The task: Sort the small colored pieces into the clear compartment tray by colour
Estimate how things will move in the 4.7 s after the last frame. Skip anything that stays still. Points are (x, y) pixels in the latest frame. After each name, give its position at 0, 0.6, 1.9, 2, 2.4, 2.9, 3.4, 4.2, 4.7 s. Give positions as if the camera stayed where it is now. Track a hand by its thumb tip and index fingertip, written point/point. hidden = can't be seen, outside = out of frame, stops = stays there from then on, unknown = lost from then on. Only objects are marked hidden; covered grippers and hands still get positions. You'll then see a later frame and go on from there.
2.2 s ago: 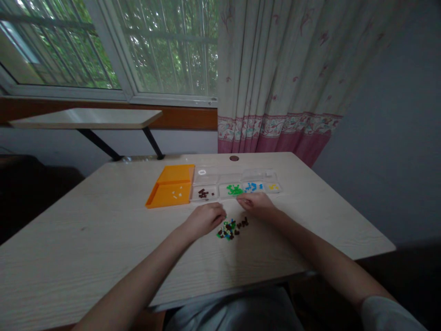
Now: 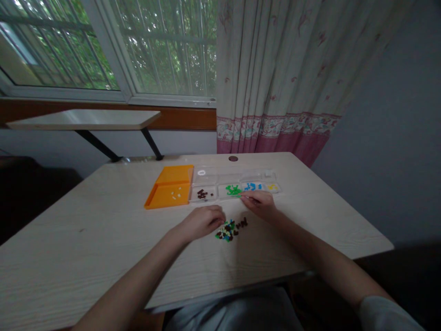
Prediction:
small green piece: (225, 221) (225, 211) (242, 192) (241, 191) (240, 190) hidden hidden hidden hidden
small green piece: hidden hidden hidden hidden (224, 222) (227, 210) (228, 211) (242, 192) (239, 190)
left hand: (223, 221)/(224, 225) (222, 210)/(223, 214) (220, 221)/(223, 224) (220, 221)/(222, 224) (221, 221)/(223, 224) (225, 211)/(226, 212) (227, 211)/(227, 211) (225, 221)/(228, 224) (224, 219)/(226, 221)
right hand: (243, 198)/(239, 197) (241, 192)/(239, 190) (242, 195)/(241, 192) (242, 193)/(241, 191) (242, 190)/(242, 186) (231, 213)/(228, 211) (232, 212)/(229, 212) (244, 194)/(242, 193) (241, 192)/(240, 191)

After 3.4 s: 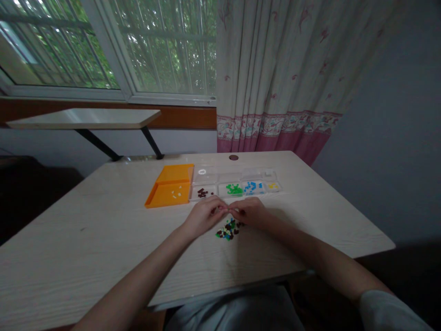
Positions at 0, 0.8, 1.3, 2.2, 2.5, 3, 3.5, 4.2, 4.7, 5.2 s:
small green piece: (228, 210) (242, 191) (239, 189) hidden hidden hidden hidden hidden hidden hidden
small green piece: hidden hidden (227, 218) (228, 209) (230, 207) (239, 195) (240, 188) hidden hidden hidden
small white piece: hidden hidden hidden hidden hidden hidden (228, 221) (229, 207) (229, 206) (221, 199)
left hand: (227, 210)/(227, 210) (225, 220)/(228, 223) (225, 218)/(227, 219) (229, 210)/(226, 210) (228, 209)/(227, 208) (228, 220)/(231, 223) (228, 220)/(229, 222) (228, 207)/(228, 211) (228, 209)/(229, 209) (219, 203)/(221, 201)
right hand: (232, 211)/(230, 211) (244, 192)/(242, 192) (241, 191)/(240, 190) (232, 211)/(230, 211) (233, 208)/(231, 208) (241, 196)/(238, 195) (243, 189)/(241, 188) (231, 210)/(228, 208) (232, 209)/(230, 206) (250, 216)/(242, 217)

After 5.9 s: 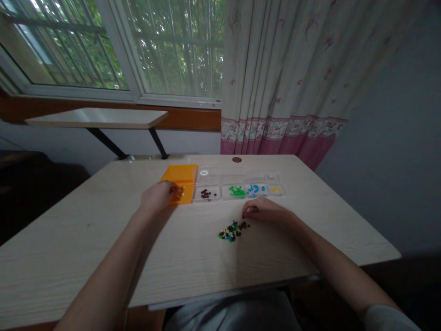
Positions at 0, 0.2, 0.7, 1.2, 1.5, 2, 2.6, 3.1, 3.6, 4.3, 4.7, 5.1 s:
small brown piece: (243, 217) (243, 216) (234, 212) (234, 212) (234, 209) (221, 195) (207, 192) hidden hidden hidden hidden hidden
small white piece: hidden hidden hidden hidden hidden hidden (241, 215) (233, 209) (228, 204) (207, 188) (195, 185) (182, 190)
left hand: (177, 190)/(177, 191) (180, 188)/(180, 188) (229, 213)/(230, 212) (230, 214)/(231, 214) (229, 211)/(230, 211) (216, 199)/(217, 197) (206, 193)/(205, 192) (230, 212)/(231, 210) (225, 207)/(227, 206) (207, 193)/(207, 192) (195, 188)/(195, 187) (180, 190)/(180, 192)
right hand: (248, 215)/(245, 216) (248, 213)/(245, 215) (240, 214)/(238, 212) (239, 214)/(237, 213) (239, 211)/(238, 209) (254, 224)/(250, 224) (243, 215)/(242, 217) (233, 209)/(234, 213) (241, 215)/(241, 217) (252, 227)/(247, 225) (252, 226)/(247, 225) (252, 223)/(248, 223)

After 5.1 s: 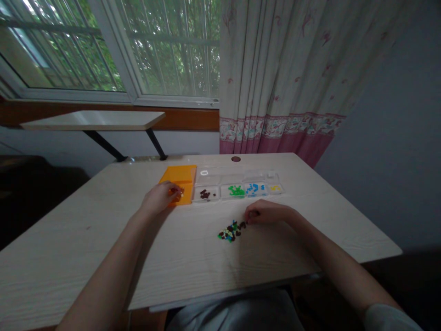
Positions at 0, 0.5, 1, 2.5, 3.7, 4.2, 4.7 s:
small brown piece: (245, 223) (233, 207) (233, 209) hidden hidden hidden hidden
small brown piece: hidden hidden hidden (234, 212) (211, 189) hidden hidden
small brown piece: hidden hidden hidden hidden (242, 222) (234, 214) (233, 212)
left hand: (179, 191)/(179, 193) (224, 207)/(227, 204) (228, 210)/(230, 209) (229, 216)/(233, 212) (210, 193)/(210, 190) (223, 208)/(225, 204) (228, 214)/(231, 213)
right hand: (252, 222)/(248, 223) (235, 208)/(237, 212) (233, 212)/(234, 213) (235, 215)/(235, 216) (247, 222)/(246, 223) (235, 214)/(236, 216) (233, 212)/(234, 215)

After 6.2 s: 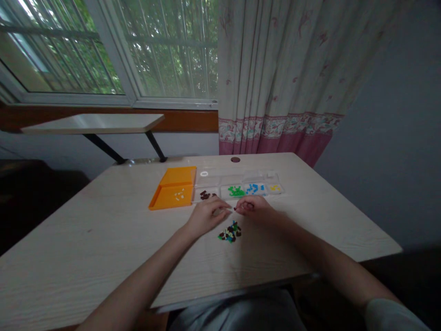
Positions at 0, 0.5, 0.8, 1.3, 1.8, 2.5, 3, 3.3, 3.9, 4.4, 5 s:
small brown piece: (235, 209) (234, 211) (225, 204) (217, 198) (210, 192) hidden hidden hidden hidden hidden hidden
small brown piece: hidden hidden (238, 234) (237, 235) (235, 213) (232, 210) (219, 198) (218, 196) (208, 190) hidden hidden
small brown piece: hidden hidden hidden hidden hidden hidden hidden (239, 228) (238, 224) (233, 210) (229, 207)
left hand: (227, 211)/(228, 208) (230, 214)/(231, 212) (222, 208)/(223, 205) (215, 201)/(217, 199) (208, 194)/(207, 191) (228, 214)/(230, 210) (216, 202)/(218, 198) (215, 200)/(216, 197) (208, 192)/(206, 191) (228, 213)/(230, 211) (225, 210)/(228, 208)
right hand: (238, 210)/(238, 211) (236, 213)/(236, 212) (238, 230)/(241, 227) (241, 238)/(242, 234) (237, 217)/(236, 214) (233, 215)/(236, 212) (242, 228)/(240, 225) (244, 231)/(240, 228) (244, 224)/(239, 226) (235, 211)/(235, 212) (236, 212)/(235, 212)

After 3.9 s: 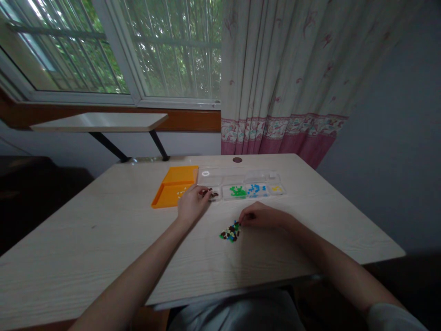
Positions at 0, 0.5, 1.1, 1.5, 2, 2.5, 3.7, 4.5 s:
small brown piece: (240, 223) (235, 210) (230, 207) (219, 196) (214, 192) hidden hidden hidden
small brown piece: hidden hidden hidden (238, 224) (238, 223) (235, 214) (219, 193) (216, 190)
left hand: (210, 191)/(208, 191) (229, 213)/(232, 211) (227, 209)/(230, 208) (216, 200)/(218, 199) (211, 195)/(212, 194) (214, 200)/(216, 198) (214, 196)/(215, 195) (212, 194)/(213, 193)
right hand: (246, 224)/(240, 225) (237, 210)/(236, 212) (237, 211)/(236, 212) (243, 223)/(239, 222) (242, 223)/(239, 221) (240, 216)/(240, 217) (241, 221)/(237, 220) (240, 222)/(238, 220)

